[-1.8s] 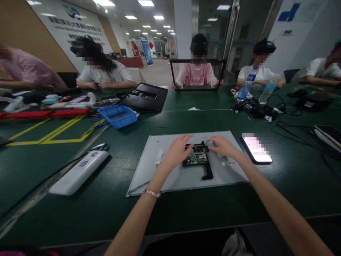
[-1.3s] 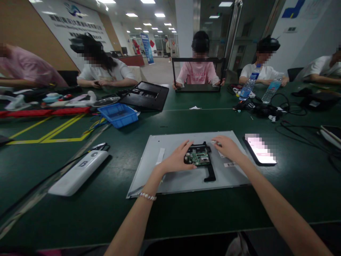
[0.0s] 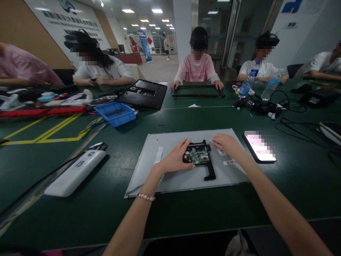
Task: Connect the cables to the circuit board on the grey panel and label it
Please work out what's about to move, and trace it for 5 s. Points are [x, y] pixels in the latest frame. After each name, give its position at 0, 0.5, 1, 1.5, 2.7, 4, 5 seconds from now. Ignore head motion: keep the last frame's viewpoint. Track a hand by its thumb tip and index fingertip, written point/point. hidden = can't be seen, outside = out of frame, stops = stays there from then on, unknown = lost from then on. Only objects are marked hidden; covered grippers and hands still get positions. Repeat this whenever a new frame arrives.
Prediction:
small white tape square: [212, 142] [218, 138] [202, 139] hidden [200, 142] stops
short white tape piece: [221, 151] [221, 151] hidden hidden [221, 150] [212, 156] [213, 156]
left hand: [194, 167]/[191, 139] [194, 167]/[192, 140] [194, 167]/[190, 138] [194, 168]/[190, 140] [194, 167]/[190, 140] [206, 163]/[213, 157] [202, 157]/[207, 150]
right hand: [214, 143]/[211, 143] [220, 139]/[216, 138] [203, 139]/[200, 139] [200, 144]/[198, 146] [227, 146]/[225, 145] [214, 155]/[211, 156] [216, 152]/[214, 153]

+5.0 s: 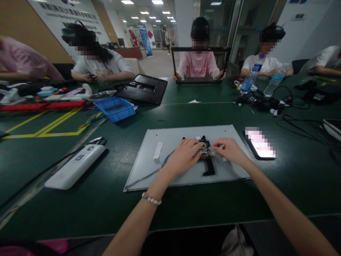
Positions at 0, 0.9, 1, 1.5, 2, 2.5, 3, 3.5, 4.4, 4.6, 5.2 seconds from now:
small white tape square: [198, 138] [198, 138] [198, 138] [198, 138] [198, 138] [198, 138] [198, 138] [198, 138] [200, 137] [215, 139] [215, 140]
short white tape piece: [212, 152] [212, 153] [212, 153] [212, 153] [212, 153] [212, 153] [211, 153] [220, 148] stops
left hand: [201, 153]/[206, 146] [161, 145]/[161, 138] [161, 146]/[162, 140] [158, 150]/[162, 143] [157, 147]/[160, 147] [159, 140]/[161, 141] [159, 142]/[162, 142] [162, 143]/[164, 141] [164, 143]/[166, 139] stops
right hand: [215, 148]/[213, 149] [216, 148]/[213, 149] [217, 148]/[213, 149] [216, 149]/[213, 149] [216, 149]/[213, 150] [216, 150]/[213, 149] [214, 153]/[213, 152] [221, 145]/[220, 143] [203, 136]/[200, 137] [216, 137]/[212, 138] [221, 152]/[218, 149]

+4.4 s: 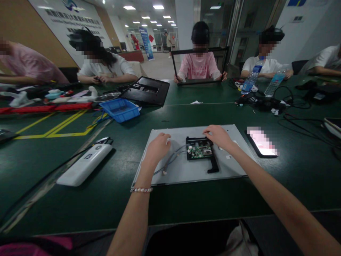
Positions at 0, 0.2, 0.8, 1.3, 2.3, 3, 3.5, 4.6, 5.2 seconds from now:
small white tape square: [204, 135] [218, 137] [218, 138] [218, 138] [218, 138] [219, 138] [208, 134] hidden [199, 137]
left hand: [169, 141]/[171, 138] [170, 141]/[171, 138] [170, 140]/[171, 137] [172, 139]/[173, 134] [200, 159]/[200, 142] stops
right hand: [207, 134]/[204, 135] [219, 135]/[215, 136] [224, 150]/[221, 146] [226, 144]/[223, 143] [221, 138]/[218, 139] [222, 140]/[217, 138] [211, 134]/[207, 134] [201, 137]/[198, 138] [228, 147]/[224, 144]

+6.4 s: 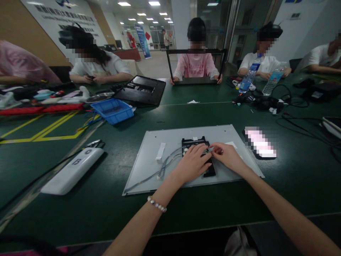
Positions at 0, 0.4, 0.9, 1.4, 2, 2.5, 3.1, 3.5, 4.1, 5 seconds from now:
long white tape strip: [161, 151] [161, 151] [161, 151] [161, 150] [166, 164] [168, 165] [170, 165] hidden hidden [166, 163]
short white tape piece: [210, 150] [212, 152] [213, 154] [213, 154] [212, 155] [213, 154] [213, 154] [213, 153] [215, 154] [221, 148]
left hand: [210, 165]/[212, 156] [210, 164]/[213, 154] [164, 146]/[167, 138] [157, 143]/[157, 143] [163, 159]/[162, 153] [169, 168]/[167, 166] [173, 166]/[170, 161] [194, 141]/[195, 137] [196, 136]/[195, 139] [166, 154]/[161, 153]
right hand: [213, 153]/[209, 149] [215, 153]/[212, 153] [217, 151]/[214, 151] [217, 151]/[212, 151] [216, 153]/[210, 152] [220, 151]/[213, 150] [219, 154]/[215, 151] [219, 153]/[214, 151] [219, 152]/[217, 151] [228, 150]/[224, 147]

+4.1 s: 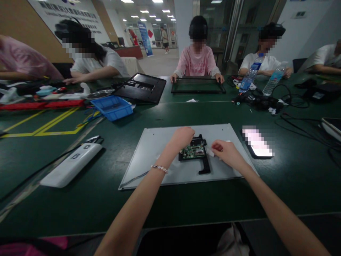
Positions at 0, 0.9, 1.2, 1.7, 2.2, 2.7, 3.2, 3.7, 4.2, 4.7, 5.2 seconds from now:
long white tape strip: hidden [162, 160] [163, 161] [150, 146] stops
small white tape square: [193, 135] [194, 133] [194, 133] [194, 133] [194, 133] [194, 133] [194, 133] [194, 134] [212, 135] stops
short white tape piece: [211, 153] [217, 147] stops
left hand: [192, 134]/[192, 137] [162, 152]/[157, 150] [155, 155]/[158, 154] [145, 142]/[150, 140] [179, 140]/[179, 132] [191, 146]/[188, 134] stops
right hand: [215, 150]/[212, 150] [224, 149]/[220, 146] [223, 150]/[219, 146] [223, 149]/[219, 146] [221, 149]/[217, 147] [224, 145]/[220, 143] [204, 137]/[200, 134] [195, 133]/[196, 134] [213, 135]/[212, 136] [222, 149]/[220, 147] [219, 143]/[217, 143]

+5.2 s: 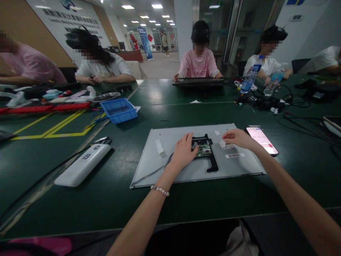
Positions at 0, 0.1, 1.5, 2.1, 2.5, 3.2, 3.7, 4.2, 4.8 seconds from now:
small white tape square: [217, 133] [217, 133] [217, 133] [217, 133] [213, 129] hidden hidden [201, 136] [201, 136]
short white tape piece: [222, 144] [220, 143] [215, 150] stops
left hand: [197, 146]/[194, 133] [197, 146]/[194, 134] [211, 156]/[215, 153] [211, 157]/[215, 153] [211, 157]/[216, 151] [191, 143]/[192, 135] [192, 143]/[192, 136] [168, 137]/[170, 131] [158, 143]/[158, 142]
right hand: [225, 141]/[223, 141] [224, 141]/[221, 140] [221, 139]/[218, 135] [219, 133]/[218, 134] [214, 131]/[212, 131] [201, 138]/[203, 140] [200, 137]/[200, 138] [206, 138]/[203, 139] [201, 147]/[195, 146]

